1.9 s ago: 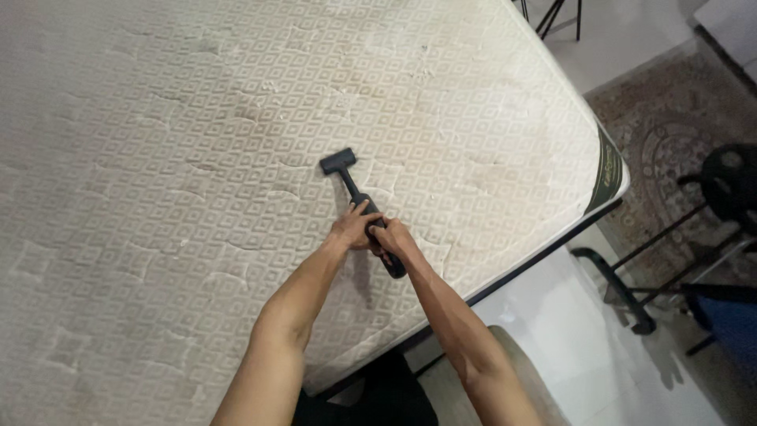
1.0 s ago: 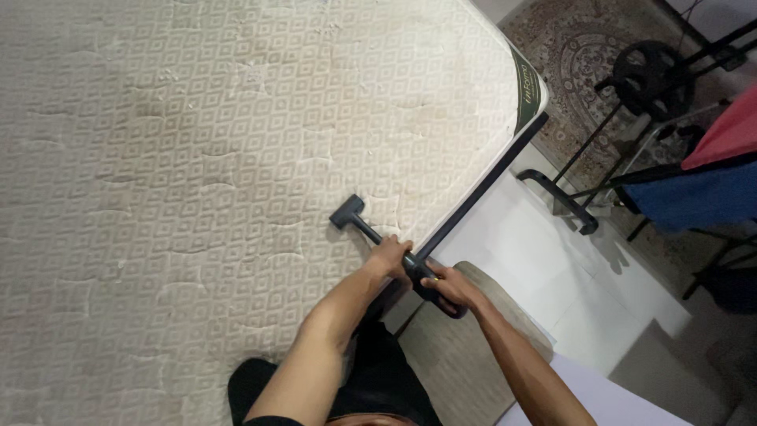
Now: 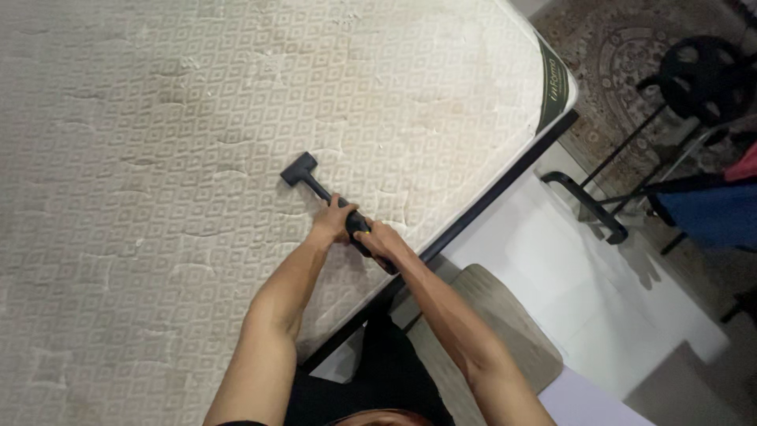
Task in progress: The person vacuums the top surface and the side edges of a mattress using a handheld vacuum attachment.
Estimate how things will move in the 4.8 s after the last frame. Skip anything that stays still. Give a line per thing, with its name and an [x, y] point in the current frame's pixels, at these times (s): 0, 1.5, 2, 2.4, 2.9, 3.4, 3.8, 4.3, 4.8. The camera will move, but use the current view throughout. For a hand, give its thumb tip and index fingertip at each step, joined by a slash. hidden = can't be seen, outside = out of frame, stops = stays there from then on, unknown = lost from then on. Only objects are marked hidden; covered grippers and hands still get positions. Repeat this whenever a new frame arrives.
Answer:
black handheld vacuum cleaner: [342, 213] [351, 228] [310, 207] [312, 219] [345, 279] [385, 339] [353, 288] [280, 204] [336, 247]
left hand: [346, 244]/[357, 207] [366, 231]/[365, 221] [321, 213]/[318, 200] [324, 221]/[323, 206] [358, 281]/[362, 262] [399, 342]/[406, 317] [371, 284]/[372, 270] [296, 204]/[298, 191] [346, 256]/[349, 234]
right hand: [356, 234]/[362, 224] [371, 256]/[379, 237] [319, 230]/[324, 212] [324, 243]/[329, 224] [356, 311]/[364, 291] [397, 380]/[404, 355] [363, 320]/[370, 302] [278, 230]/[293, 216] [350, 282]/[358, 262]

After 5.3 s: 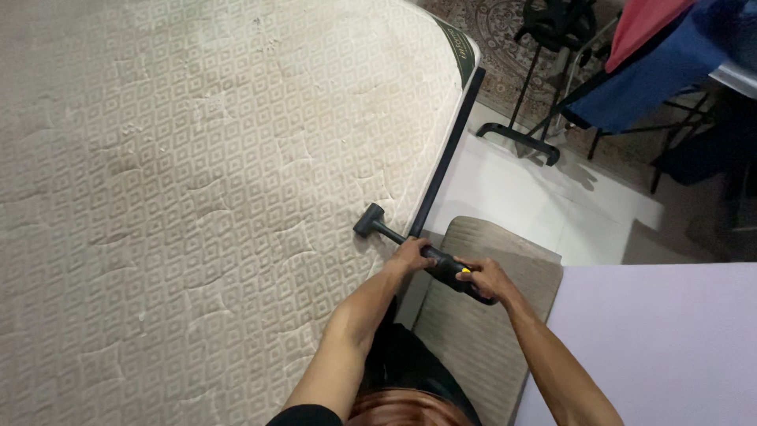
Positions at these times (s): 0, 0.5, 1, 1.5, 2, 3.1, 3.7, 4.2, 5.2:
black handheld vacuum cleaner: [426, 256] [372, 221] [287, 171] [265, 149] [342, 183] [353, 179] [272, 122] [331, 140] [419, 175]
left hand: [432, 263]/[428, 243] [381, 225]/[378, 207] [297, 172]/[293, 159] [283, 154]/[279, 150] [352, 190]/[338, 172] [363, 179]/[354, 166] [284, 123]/[282, 121] [356, 143]/[356, 141] [443, 180]/[433, 173]
right hand: [460, 278]/[455, 258] [396, 242]/[396, 223] [306, 181]/[306, 167] [283, 161]/[282, 147] [365, 196]/[358, 180] [376, 190]/[371, 177] [284, 123]/[282, 124] [351, 145]/[350, 147] [445, 182]/[438, 174]

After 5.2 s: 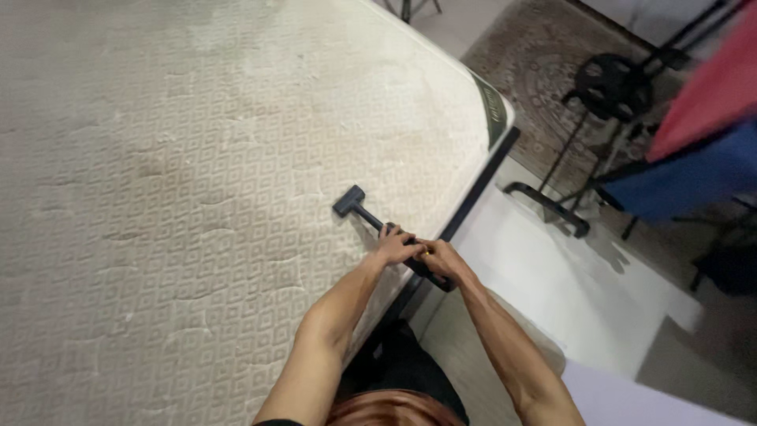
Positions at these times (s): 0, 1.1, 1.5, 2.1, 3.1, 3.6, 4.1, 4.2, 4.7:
black handheld vacuum cleaner: [396, 239] [294, 152] [345, 181] [424, 235] [305, 141] [309, 152] [336, 185] [333, 184] [316, 142]
left hand: [422, 247]/[415, 236] [312, 159]/[312, 155] [369, 190]/[372, 188] [448, 242]/[448, 234] [321, 146]/[309, 142] [323, 155]/[331, 168] [354, 196]/[367, 203] [349, 196]/[361, 201] [325, 145]/[339, 155]
right hand: [417, 254]/[414, 243] [305, 163]/[305, 154] [367, 187]/[357, 181] [448, 247]/[444, 244] [318, 146]/[317, 147] [321, 162]/[322, 158] [358, 205]/[362, 210] [361, 196]/[361, 199] [334, 155]/[307, 150]

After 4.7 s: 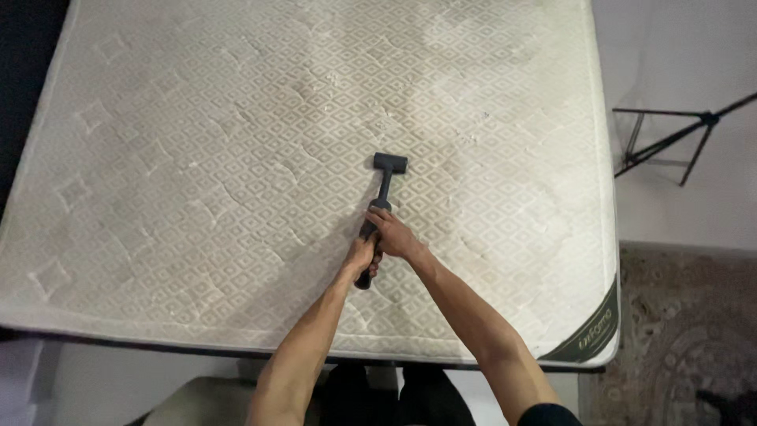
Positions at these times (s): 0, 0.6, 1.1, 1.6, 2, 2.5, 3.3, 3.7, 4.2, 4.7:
black handheld vacuum cleaner: [377, 218] [383, 211] [347, 289] [328, 342] [349, 276] [372, 197] [334, 318] [341, 306] [378, 196] [380, 186]
left hand: [377, 230]/[377, 250] [385, 227]/[387, 243] [342, 314]/[346, 337] [305, 372]/[320, 394] [336, 311]/[339, 320] [359, 223]/[351, 236] [309, 347]/[306, 363] [323, 334]/[318, 355] [369, 214]/[363, 234] [374, 210]/[368, 227]
right hand: [382, 239]/[367, 214] [394, 249]/[366, 217] [359, 329]/[328, 295] [328, 385]/[302, 364] [342, 313]/[328, 299] [361, 224]/[354, 213] [328, 353]/[312, 343] [335, 332]/[320, 331] [369, 219]/[365, 214] [376, 213]/[368, 205]

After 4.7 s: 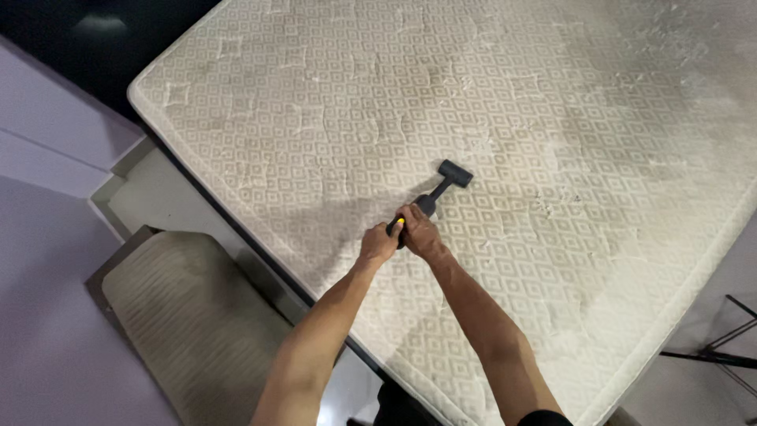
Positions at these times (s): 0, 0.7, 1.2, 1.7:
black handheld vacuum cleaner: [421, 208] [311, 268] [302, 259] [397, 187]
left hand: [402, 224]/[389, 234] [276, 281]/[268, 292] [269, 272]/[259, 278] [381, 210]/[369, 212]
right hand: [401, 226]/[398, 214] [284, 286]/[283, 272] [278, 273]/[277, 266] [381, 201]/[380, 191]

